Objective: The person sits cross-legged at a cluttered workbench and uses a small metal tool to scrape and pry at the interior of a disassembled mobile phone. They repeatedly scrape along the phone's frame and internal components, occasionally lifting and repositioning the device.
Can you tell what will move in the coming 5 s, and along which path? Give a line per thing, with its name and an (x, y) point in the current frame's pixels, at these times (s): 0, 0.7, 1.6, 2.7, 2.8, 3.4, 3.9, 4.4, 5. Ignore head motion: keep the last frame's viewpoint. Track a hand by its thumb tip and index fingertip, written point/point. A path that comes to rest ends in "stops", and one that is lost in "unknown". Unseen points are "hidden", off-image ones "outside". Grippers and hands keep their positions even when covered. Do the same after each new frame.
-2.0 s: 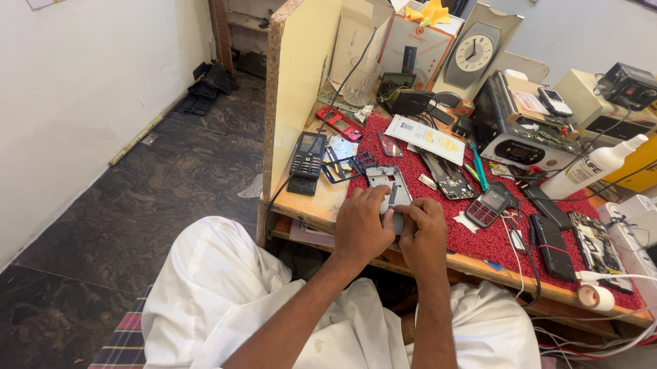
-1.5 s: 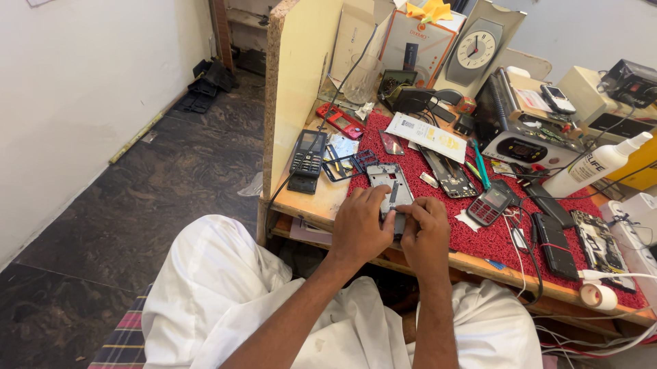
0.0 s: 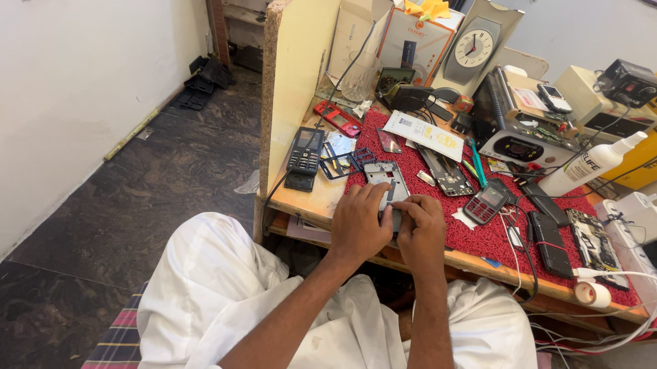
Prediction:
left hand: (389, 209)/(389, 187) (387, 208)/(387, 186) (394, 225)/(384, 187) (397, 236)/(382, 181) stops
right hand: (404, 214)/(397, 204) (402, 211)/(396, 202) (403, 209)/(400, 202) (405, 198)/(407, 195) (402, 199)/(405, 196) (399, 199)/(404, 196) stops

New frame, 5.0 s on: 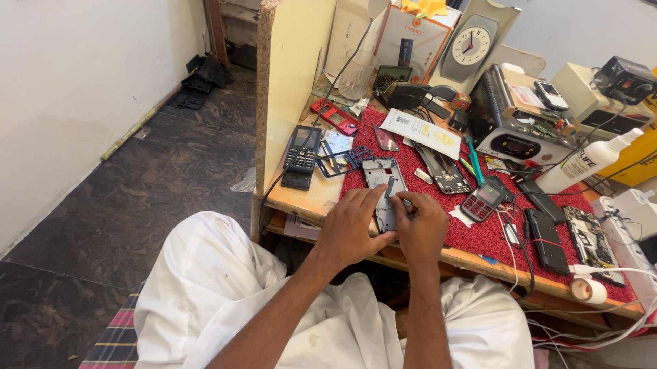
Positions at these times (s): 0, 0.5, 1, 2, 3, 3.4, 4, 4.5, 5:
left hand: (392, 237)/(383, 184) (391, 237)/(382, 191) (388, 223)/(380, 198) (388, 228)/(378, 198) (388, 235)/(380, 205) (390, 236)/(379, 200) (385, 219)/(377, 197) (388, 208)/(382, 193) (387, 209)/(376, 201)
right hand: (395, 198)/(399, 195) (396, 199)/(401, 197) (394, 195)/(399, 190) (390, 199)/(392, 193) (397, 198)/(401, 193) (404, 207)/(405, 194) (401, 206)/(400, 199) (418, 201)/(419, 197) (409, 203)/(410, 197)

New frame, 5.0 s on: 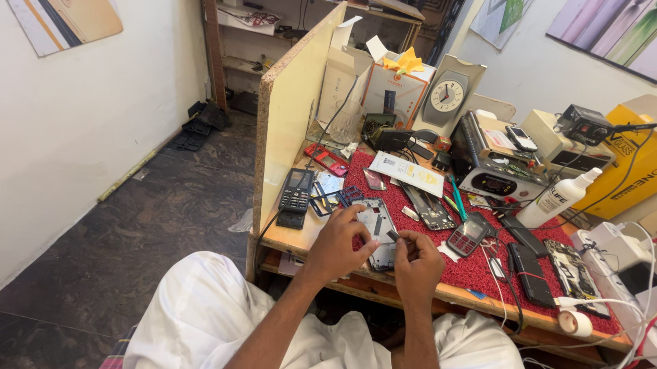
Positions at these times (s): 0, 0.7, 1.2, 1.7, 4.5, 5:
left hand: (379, 246)/(368, 238) (387, 278)/(371, 225) stops

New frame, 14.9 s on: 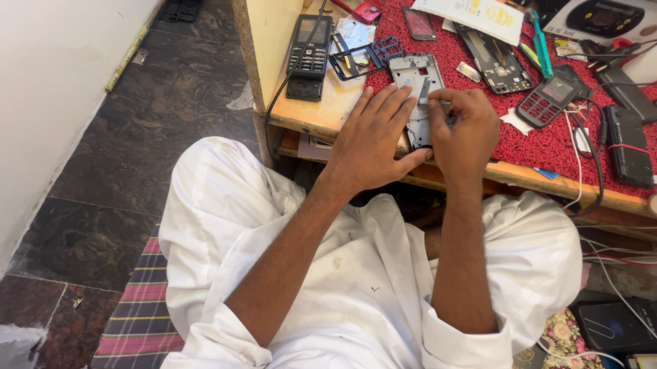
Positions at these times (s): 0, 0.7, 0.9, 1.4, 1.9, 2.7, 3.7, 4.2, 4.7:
small metal scraping tool: (427, 101) (430, 103) (436, 104) (434, 104) (431, 103) (424, 104) (425, 102) (428, 103) (454, 106)
left hand: (425, 155)/(410, 97) (425, 155)/(413, 93) (425, 155)/(414, 88) (425, 156)/(418, 84) (424, 156)/(418, 83) (423, 156)/(417, 83) (424, 157)/(416, 84) (424, 156)/(416, 83) (426, 159)/(418, 74)
right hand: (432, 101)/(435, 95) (434, 103)/(439, 97) (436, 102)/(442, 96) (435, 102)/(441, 96) (434, 101)/(439, 96) (430, 102)/(435, 96) (429, 101)/(435, 96) (429, 100)/(435, 94) (460, 99)/(464, 90)

